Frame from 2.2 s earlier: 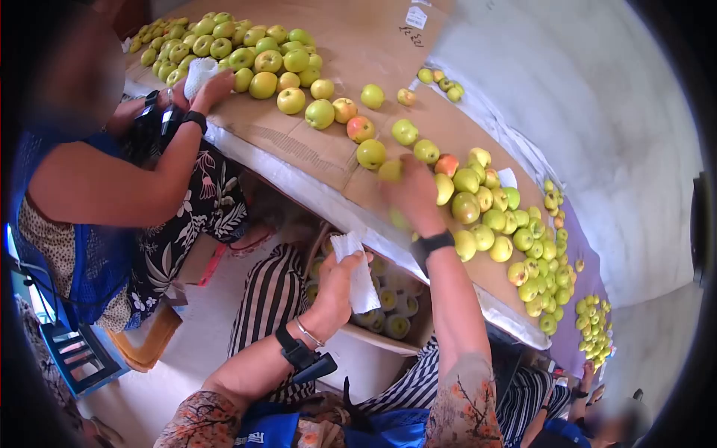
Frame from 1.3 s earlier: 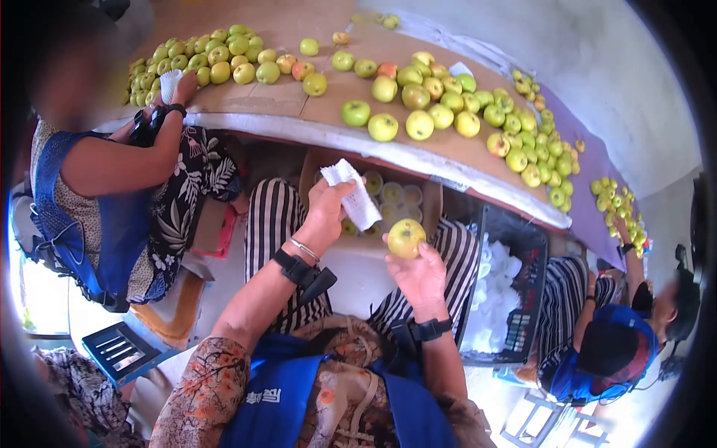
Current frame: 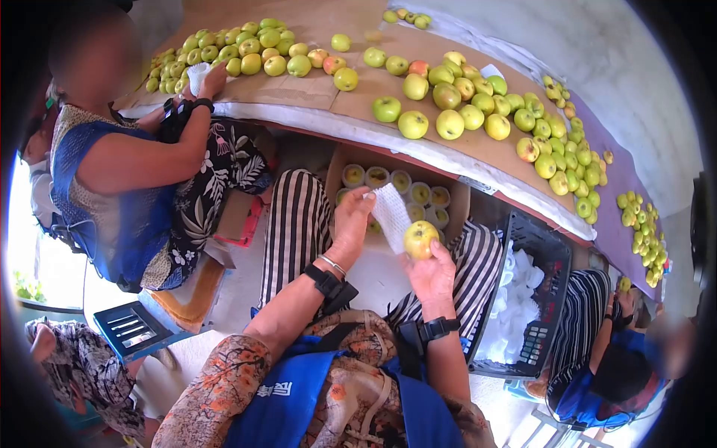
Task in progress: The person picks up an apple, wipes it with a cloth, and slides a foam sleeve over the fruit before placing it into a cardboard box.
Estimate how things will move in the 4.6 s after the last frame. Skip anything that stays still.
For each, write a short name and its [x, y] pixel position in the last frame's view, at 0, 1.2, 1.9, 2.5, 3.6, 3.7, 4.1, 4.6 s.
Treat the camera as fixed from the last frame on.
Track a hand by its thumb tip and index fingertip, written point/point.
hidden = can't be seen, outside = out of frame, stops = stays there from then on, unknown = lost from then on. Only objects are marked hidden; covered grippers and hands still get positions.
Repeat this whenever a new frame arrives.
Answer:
yellow-green apple: [421, 240] [441, 233] [438, 232] [427, 232] [411, 239] [411, 240] [414, 241] [409, 247]
white foam net sleeve: [390, 216] [412, 226] [410, 233] [400, 234] [398, 223] [400, 224] [414, 229] [410, 234]
left hand: [375, 197]/[372, 193] [403, 228]/[408, 215] [404, 232]/[409, 224] [398, 229]/[403, 225] [398, 222]/[397, 222] [399, 222]/[399, 223] [399, 227]/[398, 226] [406, 235]/[405, 231]
right hand: [436, 241]/[423, 229] [467, 232]/[438, 221] [463, 230]/[434, 224] [449, 230]/[426, 224] [424, 242]/[419, 229] [419, 244]/[415, 233] [400, 250]/[428, 228] [394, 258]/[419, 231]

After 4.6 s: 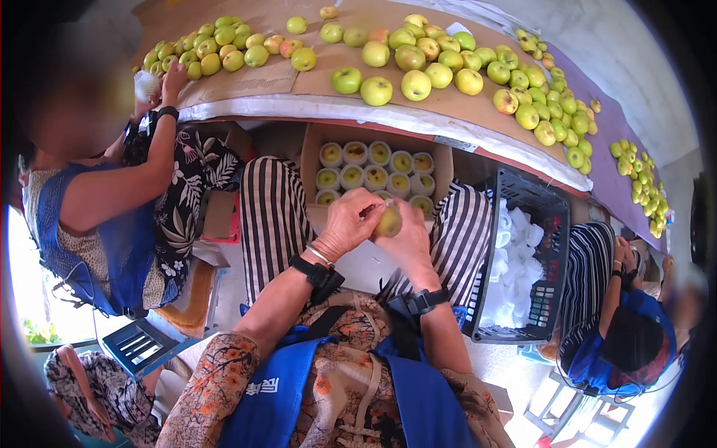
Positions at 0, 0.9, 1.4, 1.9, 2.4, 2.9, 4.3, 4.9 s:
yellow-green apple: [388, 220] [388, 215] [375, 202] [375, 202] [377, 200] [384, 204] [382, 204] [367, 217]
white foam net sleeve: [387, 206] [388, 212] [378, 201] [377, 201] [379, 193] [386, 196] [383, 191] [369, 209]
left hand: [382, 207]/[380, 203] [387, 223]/[376, 199] [372, 199]/[366, 186] [373, 200]/[367, 185] [376, 208]/[370, 180] [360, 183]/[371, 176] [355, 183]/[383, 181] [356, 189]/[381, 187]
right hand: [374, 233]/[396, 201] [381, 228]/[405, 192] [396, 214]/[416, 192] [400, 211]/[408, 209] [395, 211]/[411, 196] [389, 217]/[402, 198] [371, 225]/[392, 191] [367, 240]/[388, 190]

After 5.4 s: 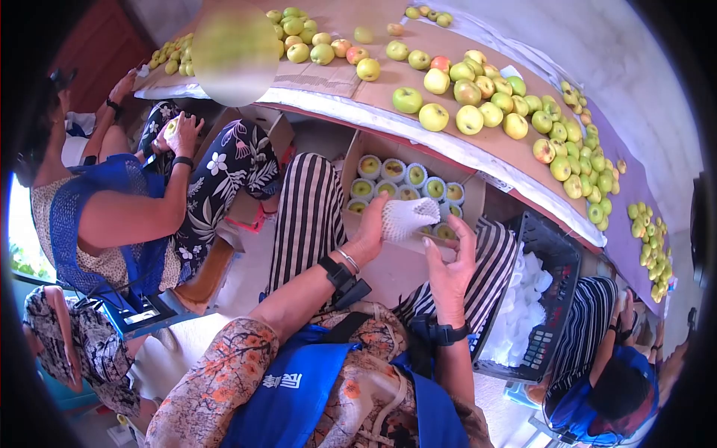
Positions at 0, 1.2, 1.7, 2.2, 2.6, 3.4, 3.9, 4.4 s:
left hand: [384, 192]/[403, 199] [370, 192]/[388, 204] [376, 194]/[392, 208] [373, 194]/[391, 204] [373, 192]/[388, 203] [389, 200]/[404, 207] [380, 197]/[390, 205] [382, 198]/[394, 215]
right hand: [426, 246]/[452, 217] [392, 241]/[402, 220] [394, 245]/[401, 224] [395, 244]/[405, 228] [397, 240]/[408, 222] [410, 244]/[418, 235] [401, 237]/[413, 227] [396, 238]/[409, 226]

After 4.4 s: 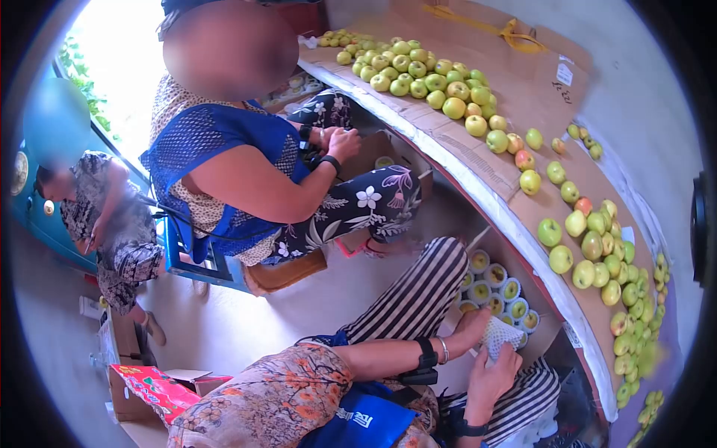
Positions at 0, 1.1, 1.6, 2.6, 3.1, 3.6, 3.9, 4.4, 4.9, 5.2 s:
yellow-green apple: [496, 335] [494, 340] [490, 338] [495, 345] [495, 348] [499, 349] [501, 336] [515, 335] [507, 340] [501, 350]
white foam net sleeve: [503, 337] [500, 341] [493, 337] [493, 341] [494, 346] [496, 350] [498, 338] [514, 339] [507, 341] [503, 350]
left hand: [487, 308]/[486, 325] [489, 311]/[487, 326] [487, 310]/[487, 326] [503, 324]/[501, 331] [509, 332]/[508, 337] [509, 320]/[516, 335] [504, 306]/[516, 321] [510, 313]/[519, 320] [506, 316]/[515, 322] [508, 326]/[514, 332]
right hand: [485, 352]/[500, 348] [483, 356]/[493, 349] [484, 353]/[497, 338] [479, 357]/[510, 338] [485, 357]/[512, 336] [511, 363]/[521, 346] [498, 359]/[499, 354] [513, 359]/[525, 348] [529, 364]/[528, 353] [525, 360]/[525, 359]

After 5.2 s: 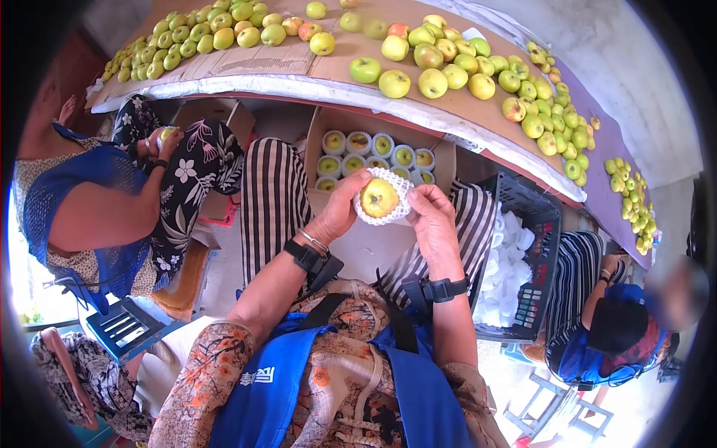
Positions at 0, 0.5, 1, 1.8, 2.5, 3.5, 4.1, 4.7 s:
yellow-green apple: [381, 198] [384, 196] [395, 191] [389, 202] [381, 222] [426, 157] [410, 166] [403, 189]
white foam net sleeve: [383, 197] [384, 196] [393, 191] [389, 203] [380, 221] [422, 157] [408, 166] [401, 189]
left hand: [367, 172]/[383, 174] [368, 170]/[384, 166] [367, 170]/[382, 165] [388, 193]/[397, 187] [386, 216]/[392, 203] [325, 106]/[330, 100] [324, 122]/[332, 121] [336, 121]/[344, 121]
right hand: [414, 191]/[415, 190] [383, 209]/[418, 169] [382, 212]/[426, 164] [377, 237]/[418, 173] [383, 246]/[395, 194] [419, 173]/[431, 142] [395, 162]/[409, 157] [399, 182]/[398, 184]

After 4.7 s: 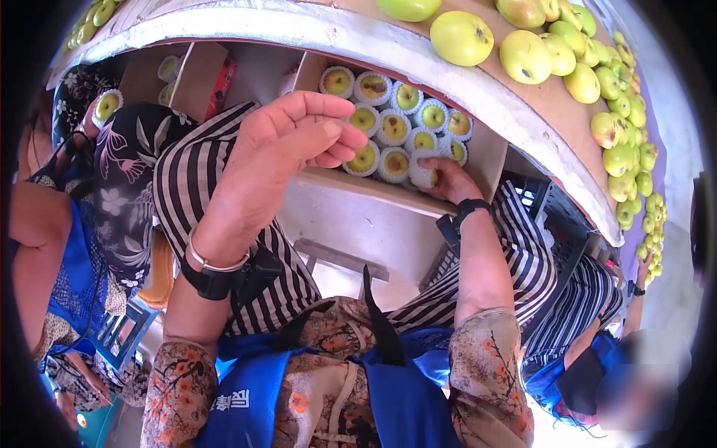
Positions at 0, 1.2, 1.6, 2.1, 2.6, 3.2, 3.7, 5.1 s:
yellow-green apple: [426, 170] [451, 165] [443, 175] [442, 177] [430, 174] [424, 177] [441, 181] [453, 193]
white foam net sleeve: [423, 169] [449, 165] [441, 176] [440, 178] [428, 175] [421, 178] [438, 181] [450, 192]
left hand: [332, 120]/[350, 110] [395, 166]/[398, 155] [394, 171]/[401, 158] [395, 171]/[400, 158] [385, 171]/[399, 161] [389, 169]/[398, 164] [392, 171]/[399, 168] [400, 176]/[401, 169]
right hand: [423, 162]/[420, 157] [440, 163]/[457, 154] [433, 178]/[452, 160] [433, 185]/[455, 161] [418, 177]/[439, 158] [416, 187]/[433, 160] [448, 184]/[455, 162] [478, 181]/[494, 171]

